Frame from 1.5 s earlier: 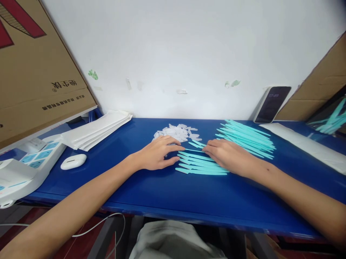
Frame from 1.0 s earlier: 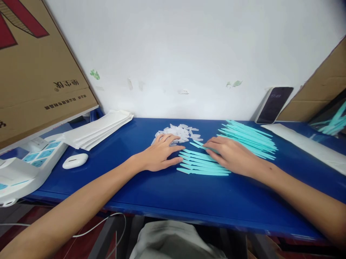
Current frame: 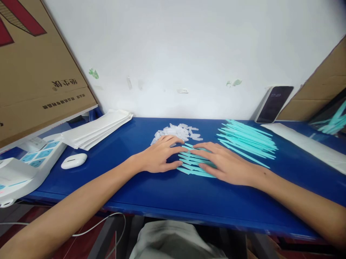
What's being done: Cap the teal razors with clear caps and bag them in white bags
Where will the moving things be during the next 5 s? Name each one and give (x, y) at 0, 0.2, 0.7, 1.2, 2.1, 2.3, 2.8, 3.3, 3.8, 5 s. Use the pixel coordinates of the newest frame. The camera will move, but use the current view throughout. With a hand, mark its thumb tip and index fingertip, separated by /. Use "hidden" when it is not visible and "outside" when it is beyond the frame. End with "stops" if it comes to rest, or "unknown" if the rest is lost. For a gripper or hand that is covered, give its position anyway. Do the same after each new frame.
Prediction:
teal razor: (251, 159) (251, 159) (251, 159) (240, 154) (227, 148) (225, 147) (213, 148) (211, 148) (212, 149) (204, 146)
teal razor: hidden hidden hidden hidden hidden (228, 148) (216, 148) (215, 146) (215, 146) (208, 145)
left hand: (182, 164)/(190, 153) (182, 162)/(188, 151) (182, 160)/(187, 150) (183, 173)/(191, 152) (181, 164)/(189, 149) (181, 164)/(188, 150) (182, 163)/(188, 150) (192, 148)/(195, 142) (182, 142)/(183, 143) (178, 141)/(178, 143)
right hand: (199, 164)/(188, 153) (201, 165)/(191, 163) (201, 160)/(193, 156) (216, 140)/(212, 140) unknown

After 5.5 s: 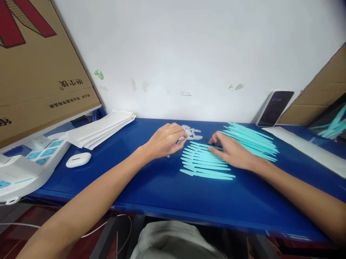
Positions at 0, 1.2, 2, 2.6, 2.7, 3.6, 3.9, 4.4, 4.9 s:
teal razor: (208, 147) (211, 141) (212, 140) (211, 139) (211, 139) (210, 136) (210, 136) (209, 138) (210, 145)
clear plastic cap: (182, 139) (184, 136) (182, 135) hidden hidden (187, 132) (188, 133) (192, 134) (195, 145)
left hand: (185, 139)/(186, 139) (184, 139)/(187, 139) (183, 136)/(184, 138) (181, 145)/(178, 143) (181, 146)/(180, 144) (187, 132)/(185, 131) (187, 132)/(183, 131) (188, 136)/(187, 136) (174, 142)/(172, 143)
right hand: (210, 148)/(212, 146) (212, 143)/(206, 140) (213, 142)/(208, 140) (214, 141)/(208, 141) (214, 141)/(208, 139) (214, 140)/(207, 140) (214, 140)/(207, 139) (212, 141)/(204, 139) (213, 146)/(209, 142)

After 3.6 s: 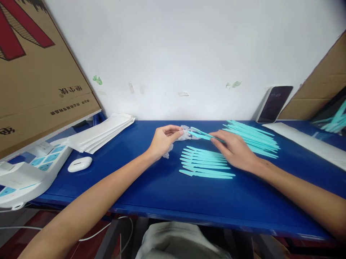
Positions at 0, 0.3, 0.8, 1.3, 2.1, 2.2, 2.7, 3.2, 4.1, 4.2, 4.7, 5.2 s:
teal razor: (207, 153) (207, 153) (207, 153) (207, 153) (207, 153) (207, 153) (207, 153) (208, 146) (210, 141) (209, 142) (209, 142) (210, 138)
teal razor: (207, 150) (207, 150) (207, 150) (207, 150) (207, 150) (207, 150) (206, 150) (207, 143) (207, 139) (207, 139) (208, 144) (209, 145)
teal razor: (208, 135) (208, 136) (207, 138) (210, 144) (210, 145) (210, 145) (210, 145) hidden hidden hidden hidden hidden
teal razor: (208, 138) (207, 138) (207, 140) (210, 146) stops
clear plastic cap: (185, 132) (186, 133) (190, 134) (194, 145) hidden hidden hidden hidden hidden hidden hidden hidden
clear plastic cap: hidden hidden hidden hidden hidden hidden hidden (180, 145) (185, 133) (186, 134) (191, 140) (193, 141)
left hand: (185, 133)/(183, 132) (184, 133)/(181, 132) (186, 137)/(186, 137) (173, 142)/(172, 144) (172, 141)/(169, 147) (172, 142)/(170, 147) (175, 148)/(176, 147) (179, 149)/(181, 148) (183, 136)/(184, 131) (186, 139)/(185, 131) (189, 140)/(186, 120) (172, 145)/(170, 144)
right hand: (212, 139)/(206, 139) (212, 139)/(205, 139) (210, 141)/(202, 139) (213, 145)/(208, 141) (208, 152)/(205, 153) (207, 153)/(204, 153) (208, 152)/(205, 153) (210, 147)/(203, 145) (212, 144)/(205, 139) (211, 144)/(204, 140) (209, 145)/(202, 140) (214, 141)/(206, 137)

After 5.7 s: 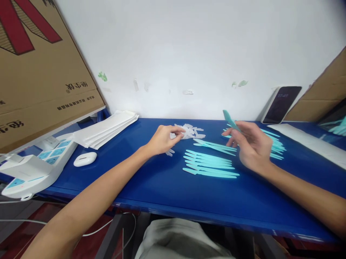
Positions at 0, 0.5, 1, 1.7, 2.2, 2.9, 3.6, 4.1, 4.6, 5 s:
teal razor: (235, 127) (228, 141) (214, 139) (209, 140) (213, 144) (212, 144) hidden hidden hidden hidden
teal razor: (209, 155) (209, 155) (209, 155) (209, 155) (209, 155) (209, 155) (209, 155) (208, 156) (207, 152) (209, 140)
teal razor: (209, 159) (209, 159) (209, 159) (209, 159) (209, 159) (209, 159) (209, 159) (209, 157) (209, 152) (212, 141)
clear plastic cap: (184, 132) (191, 133) (193, 134) (193, 136) (198, 140) hidden hidden hidden hidden hidden
clear plastic cap: hidden hidden hidden hidden hidden hidden hidden (194, 130) (184, 134) (189, 129)
left hand: (183, 136)/(186, 134) (193, 135)/(191, 135) (194, 136)/(189, 134) (197, 139)/(195, 137) (183, 142)/(184, 138) (195, 136)/(200, 133) (192, 135)/(194, 137) (194, 132)/(196, 132) (182, 138)/(187, 135) (189, 132)/(187, 126)
right hand: (232, 133)/(228, 125) (230, 140)/(221, 139) (219, 142)/(209, 139) (213, 144)/(203, 141) (217, 142)/(215, 146) (213, 147)/(210, 143) (215, 147)/(208, 144) (210, 156)/(203, 153) (211, 153)/(201, 151) (215, 143)/(203, 137)

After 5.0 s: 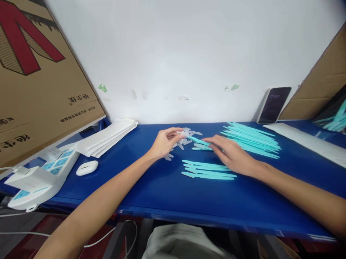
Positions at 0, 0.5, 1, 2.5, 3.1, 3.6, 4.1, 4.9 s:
clear plastic cap: (186, 134) (186, 136) (186, 139) (193, 135) (195, 133) (194, 134) (196, 130) (196, 136)
left hand: (186, 136)/(185, 131) (186, 135)/(184, 129) (185, 135)/(184, 132) (190, 141)/(193, 138) (191, 140)/(194, 137) (187, 136)/(185, 134) (187, 141)/(185, 139) (186, 138)/(188, 137)

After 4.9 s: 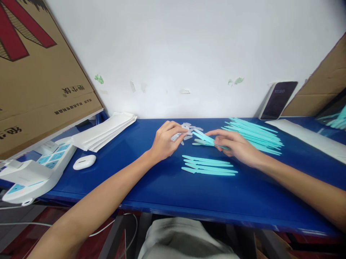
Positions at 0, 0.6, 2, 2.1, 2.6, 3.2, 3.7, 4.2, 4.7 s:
teal razor: (207, 160) (207, 160) (206, 159) (206, 160) (209, 157) (214, 136) (211, 140) stops
teal razor: (209, 163) (209, 163) (209, 163) (208, 163) (211, 158) (213, 139) (211, 143) stops
clear plastic cap: (189, 132) (196, 142) hidden hidden hidden hidden hidden hidden hidden
clear plastic cap: hidden hidden hidden (186, 146) (188, 136) (188, 129) (187, 129) (195, 138) (196, 133)
left hand: (187, 133)/(189, 132) (195, 145)/(198, 146) (183, 148)/(183, 150) (183, 148)/(185, 149) (186, 136)/(188, 136) (191, 132)/(187, 131) (189, 130)/(185, 128) (191, 138)/(196, 137) (187, 146)/(190, 138)
right hand: (213, 142)/(203, 136) (208, 147)/(198, 143) (207, 163)/(204, 166) (208, 163)/(202, 163) (210, 158)/(204, 158) (215, 138)/(211, 136) (212, 141)/(206, 139) (211, 144)/(202, 142) (213, 142)/(206, 139)

